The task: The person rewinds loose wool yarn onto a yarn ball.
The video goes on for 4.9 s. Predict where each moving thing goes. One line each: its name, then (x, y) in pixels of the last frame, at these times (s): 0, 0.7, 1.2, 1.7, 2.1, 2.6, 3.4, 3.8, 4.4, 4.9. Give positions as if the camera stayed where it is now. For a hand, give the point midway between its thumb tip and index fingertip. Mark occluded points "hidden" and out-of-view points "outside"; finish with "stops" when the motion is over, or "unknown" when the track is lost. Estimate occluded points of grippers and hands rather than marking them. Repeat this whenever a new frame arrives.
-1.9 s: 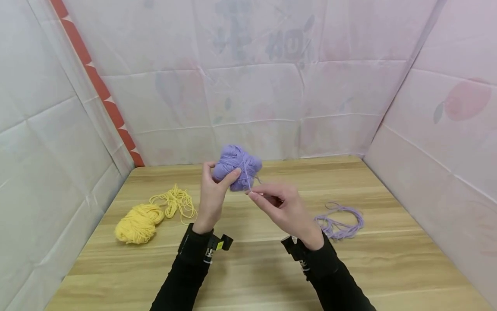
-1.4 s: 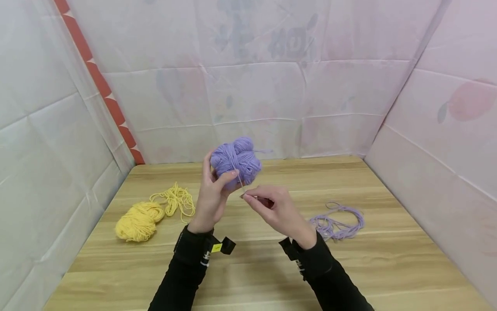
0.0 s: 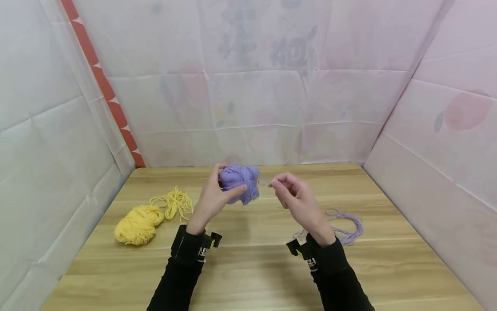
purple yarn ball: (240, 183) (231, 168) (234, 167) (251, 188) (256, 204) (242, 184) (232, 168) (238, 172) (254, 198) (251, 202)
left hand: (245, 178) (229, 165) (231, 164) (251, 182) (263, 200) (248, 179) (230, 165) (235, 168) (255, 192) (257, 198)
right hand: (283, 188) (258, 203) (255, 204) (276, 197) (279, 188) (273, 189) (257, 204) (256, 203) (279, 198) (279, 187)

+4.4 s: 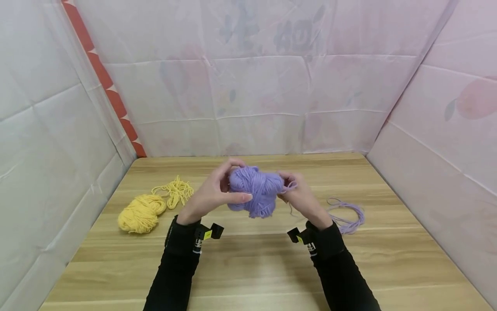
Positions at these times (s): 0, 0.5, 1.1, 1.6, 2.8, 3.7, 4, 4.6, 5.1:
purple yarn ball: (256, 190) (253, 194) (241, 172) (235, 160) (255, 195) (244, 171) (241, 163) (244, 164) (259, 196)
left hand: (257, 184) (259, 190) (245, 167) (233, 157) (259, 188) (247, 165) (239, 159) (240, 161) (260, 187)
right hand: (281, 189) (281, 179) (273, 184) (259, 196) (280, 184) (273, 183) (265, 191) (262, 191) (280, 188)

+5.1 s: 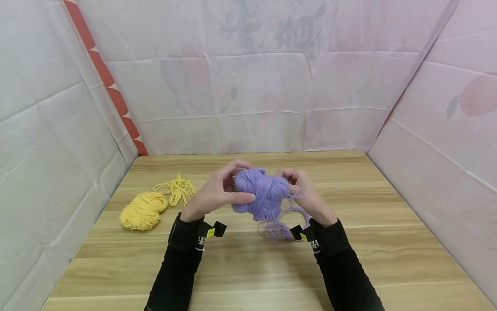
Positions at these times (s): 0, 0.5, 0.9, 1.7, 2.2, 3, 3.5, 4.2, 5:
purple yarn ball: (260, 194) (255, 190) (246, 171) (243, 161) (256, 184) (250, 181) (241, 163) (250, 175) (250, 184)
left hand: (262, 185) (262, 185) (248, 166) (239, 159) (256, 175) (258, 174) (239, 158) (249, 168) (258, 177)
right hand: (282, 186) (282, 178) (269, 187) (261, 191) (278, 190) (277, 180) (263, 191) (272, 191) (281, 177)

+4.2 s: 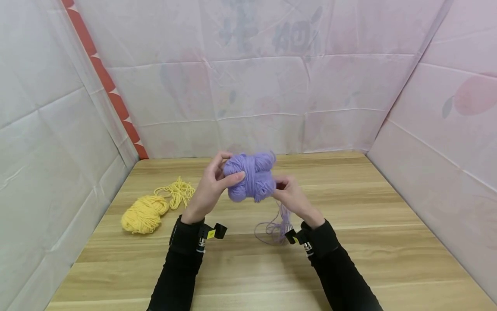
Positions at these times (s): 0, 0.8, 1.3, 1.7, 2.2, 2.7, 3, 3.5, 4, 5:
purple yarn ball: (250, 176) (250, 186) (238, 165) (238, 163) (250, 179) (256, 195) (253, 196) (239, 173) (216, 153) hidden
left hand: (249, 169) (258, 179) (237, 160) (235, 157) (249, 169) (261, 186) (262, 189) (243, 166) (210, 151) unknown
right hand: (272, 192) (280, 178) (263, 193) (258, 195) (274, 196) (276, 184) (280, 181) (272, 185) (280, 214) unknown

